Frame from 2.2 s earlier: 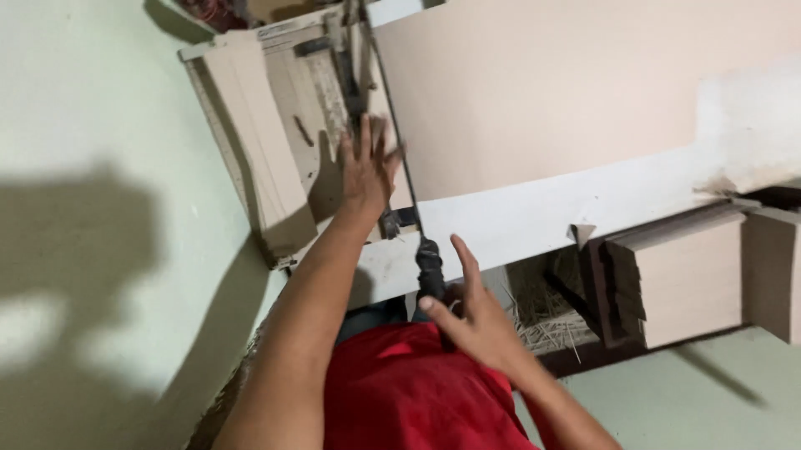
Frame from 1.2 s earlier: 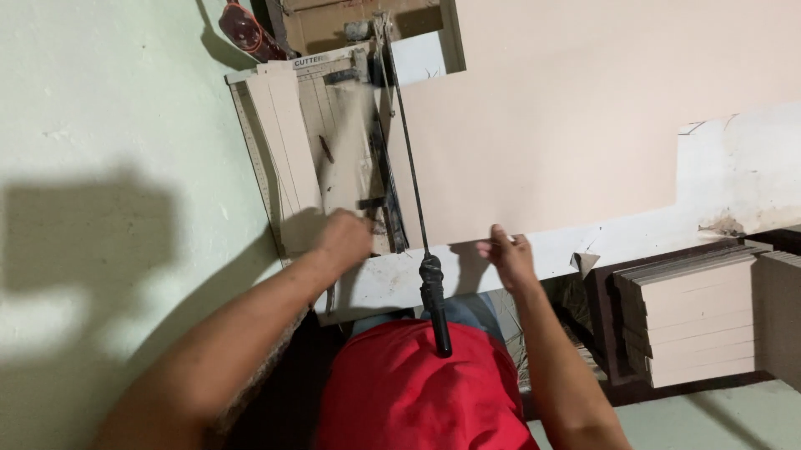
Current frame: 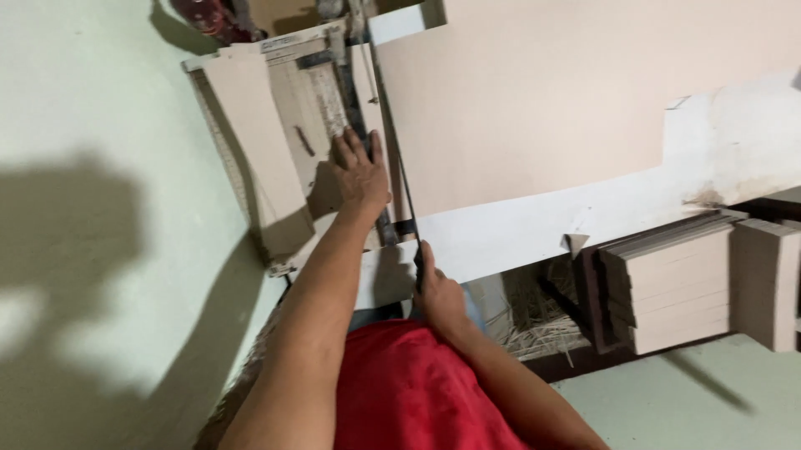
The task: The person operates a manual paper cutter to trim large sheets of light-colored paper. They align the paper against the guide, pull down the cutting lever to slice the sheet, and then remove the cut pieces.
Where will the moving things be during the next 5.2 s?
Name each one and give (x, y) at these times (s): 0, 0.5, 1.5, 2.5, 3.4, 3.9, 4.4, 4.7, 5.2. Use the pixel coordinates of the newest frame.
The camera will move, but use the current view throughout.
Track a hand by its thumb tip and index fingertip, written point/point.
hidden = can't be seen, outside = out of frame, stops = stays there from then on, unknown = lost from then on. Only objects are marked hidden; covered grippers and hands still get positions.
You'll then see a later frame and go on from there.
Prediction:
beige paper sheet: (523, 106) (523, 106) (503, 108) (520, 116) (520, 116) (651, 168) (596, 137) (596, 137) (596, 94)
narrow beige paper strip: hidden hidden hidden (382, 132) (263, 143) (259, 123) hidden hidden hidden
left hand: (387, 194)/(373, 132) (378, 177)/(390, 173) (385, 188)/(368, 126) (388, 192)/(371, 127) (302, 221)/(304, 224) (289, 170)/(245, 135) (305, 203)/(243, 168) (300, 201)/(244, 166) (327, 198)/(296, 155)
right hand: (420, 284)/(426, 242) (458, 244)/(456, 229) (449, 207)/(450, 224) (421, 274)/(425, 235) (508, 194)/(521, 199) (736, 239)/(717, 247) (669, 59)/(689, 24) (567, 199)/(593, 210) (532, 173)/(522, 183)

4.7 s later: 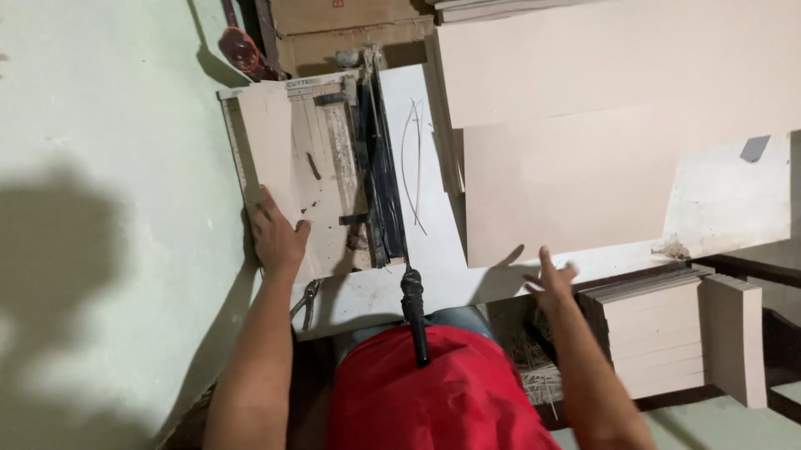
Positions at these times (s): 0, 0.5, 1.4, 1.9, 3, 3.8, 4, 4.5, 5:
beige paper sheet: (569, 185) (568, 152) (474, 150) (469, 149) (487, 151) (474, 158) (472, 152) (480, 151) (480, 151)
left hand: (304, 222)/(260, 187) (328, 220)/(306, 181) (377, 222)/(370, 182) (378, 220)/(372, 167) (382, 209)/(389, 210) (384, 217)/(374, 166) (383, 223)/(372, 168) (383, 224)/(375, 168) (395, 232)/(392, 222)
right hand: (544, 242)/(568, 255) (514, 216)/(505, 225) (429, 231)/(427, 241) (418, 241)/(420, 259) (429, 277)/(431, 257) (468, 226)/(466, 235) (455, 225)/(453, 243) (405, 301)/(414, 266) (436, 268)/(434, 253)

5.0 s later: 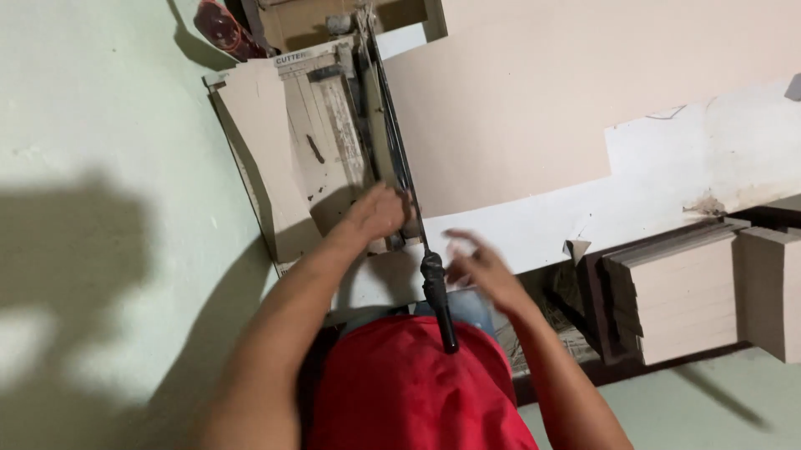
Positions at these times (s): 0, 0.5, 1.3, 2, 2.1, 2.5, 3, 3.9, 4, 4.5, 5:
beige paper sheet: (496, 120) (489, 140) (477, 126) (488, 126) (488, 126) (477, 138) (463, 121) (474, 125) (474, 125) (466, 145) (460, 124)
narrow beige paper strip: (382, 144) (274, 142) hidden hidden hidden hidden hidden hidden hidden hidden hidden
narrow beige paper strip: hidden hidden hidden (385, 144) (363, 149) (275, 140) hidden hidden hidden hidden hidden
narrow beige paper strip: hidden hidden hidden hidden hidden hidden hidden (388, 153) (378, 152) (275, 139) hidden
left hand: (407, 213)/(404, 203) (330, 224)/(335, 208) (395, 204)/(378, 148) (400, 189)/(413, 186) (384, 226)/(381, 238) (327, 215)/(342, 205) (394, 204)/(373, 150) (394, 192)/(407, 193) (397, 226)/(400, 225) (319, 184)/(280, 136) (404, 198)/(382, 140)
right hand: (456, 250)/(451, 233) (508, 209)/(509, 217) (414, 294)/(434, 247) (459, 251)/(451, 239) (495, 212)/(500, 217) (505, 206)/(508, 218) (469, 208)/(471, 227) (455, 262)/(448, 245) (472, 223)/(474, 226) (500, 208)/(502, 217) (476, 200)/(473, 216)

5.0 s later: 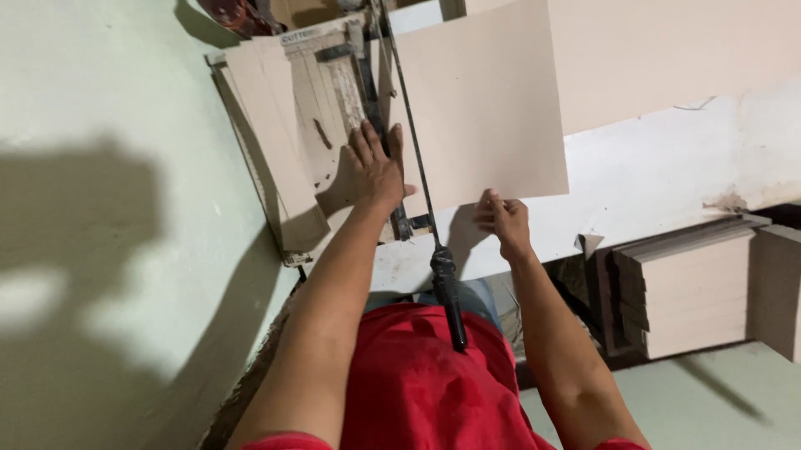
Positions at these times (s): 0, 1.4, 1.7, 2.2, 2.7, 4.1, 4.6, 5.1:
black-handled cutter lever: (442, 261) (442, 261) (442, 261) (442, 261) (437, 246) (442, 260) (436, 244) (445, 256)
beige paper sheet: (476, 110) (479, 114) (485, 125) (461, 113) (467, 109) (446, 116) (459, 112) (459, 112)
narrow beige paper strip: hidden (377, 140) (275, 125) hidden hidden hidden hidden hidden
left hand: (413, 186)/(392, 125) (399, 222)/(395, 229) (314, 207)/(323, 199) (411, 191)/(393, 131) (407, 189)/(391, 131) (408, 190)/(392, 130) (408, 191)/(392, 130) (415, 210)/(414, 201)
right hand: (488, 190)/(484, 206) (487, 214)/(495, 211) (525, 195)/(525, 199) (488, 193)/(482, 206) (437, 274)/(445, 236) (466, 195)/(461, 217) (436, 270)/(445, 234) (484, 213)/(501, 204)

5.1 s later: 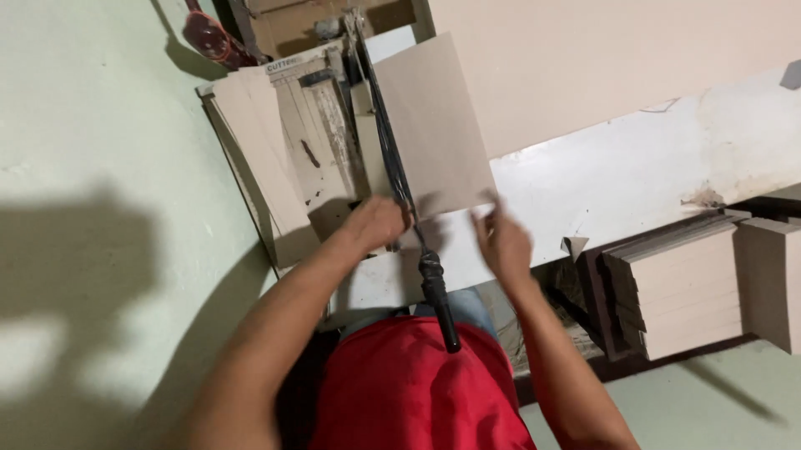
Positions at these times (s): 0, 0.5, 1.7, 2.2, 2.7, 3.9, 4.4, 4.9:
beige paper sheet: (434, 127) (435, 148) (414, 133) (418, 133) (414, 134) (405, 142) (412, 143) (410, 131)
narrow beige paper strip: (372, 148) (274, 148) hidden hidden hidden hidden hidden hidden
narrow beige paper strip: hidden hidden hidden (374, 139) (340, 162) hidden hidden hidden
narrow beige paper strip: hidden hidden hidden hidden hidden hidden (381, 148) (277, 158)
left hand: (399, 224)/(398, 215) (345, 217)/(345, 202) (386, 205)/(369, 155) (384, 205)/(369, 149) (377, 242)/(374, 247) (385, 210)/(366, 170) (396, 211)/(386, 160) (327, 233)/(327, 237)
right hand: (460, 220)/(476, 211) (486, 209)/(494, 183) (412, 295)/(426, 258) (415, 287)/(426, 250) (453, 198)/(469, 175) (405, 297)/(433, 237) (408, 299)/(433, 248) (414, 201)/(451, 171)

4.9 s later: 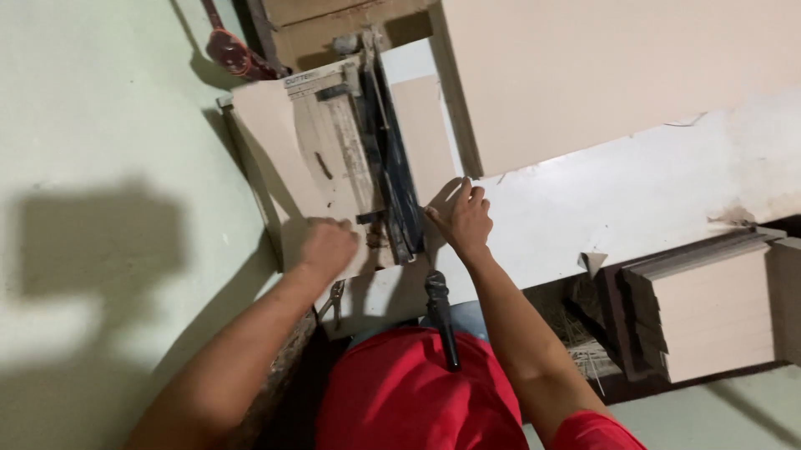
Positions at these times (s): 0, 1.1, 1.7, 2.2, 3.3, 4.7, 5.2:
beige paper sheet: (425, 144) (403, 152) (420, 157) (420, 157) (397, 159) (396, 155) (405, 169)
narrow beige paper strip: hidden hidden (391, 154) (390, 160) (272, 152) hidden hidden
left hand: (341, 244)/(341, 247) (403, 219)/(386, 161) (402, 221)/(387, 162) (393, 199)/(397, 196) (323, 165)/(280, 128) (397, 220)/(387, 162) (401, 221)/(385, 160)
right hand: (428, 213)/(466, 184) (433, 195)/(435, 187) (427, 294)/(439, 265) (436, 261)/(442, 255) (414, 198)/(421, 195) (431, 314)/(445, 278) (419, 328)/(444, 270)

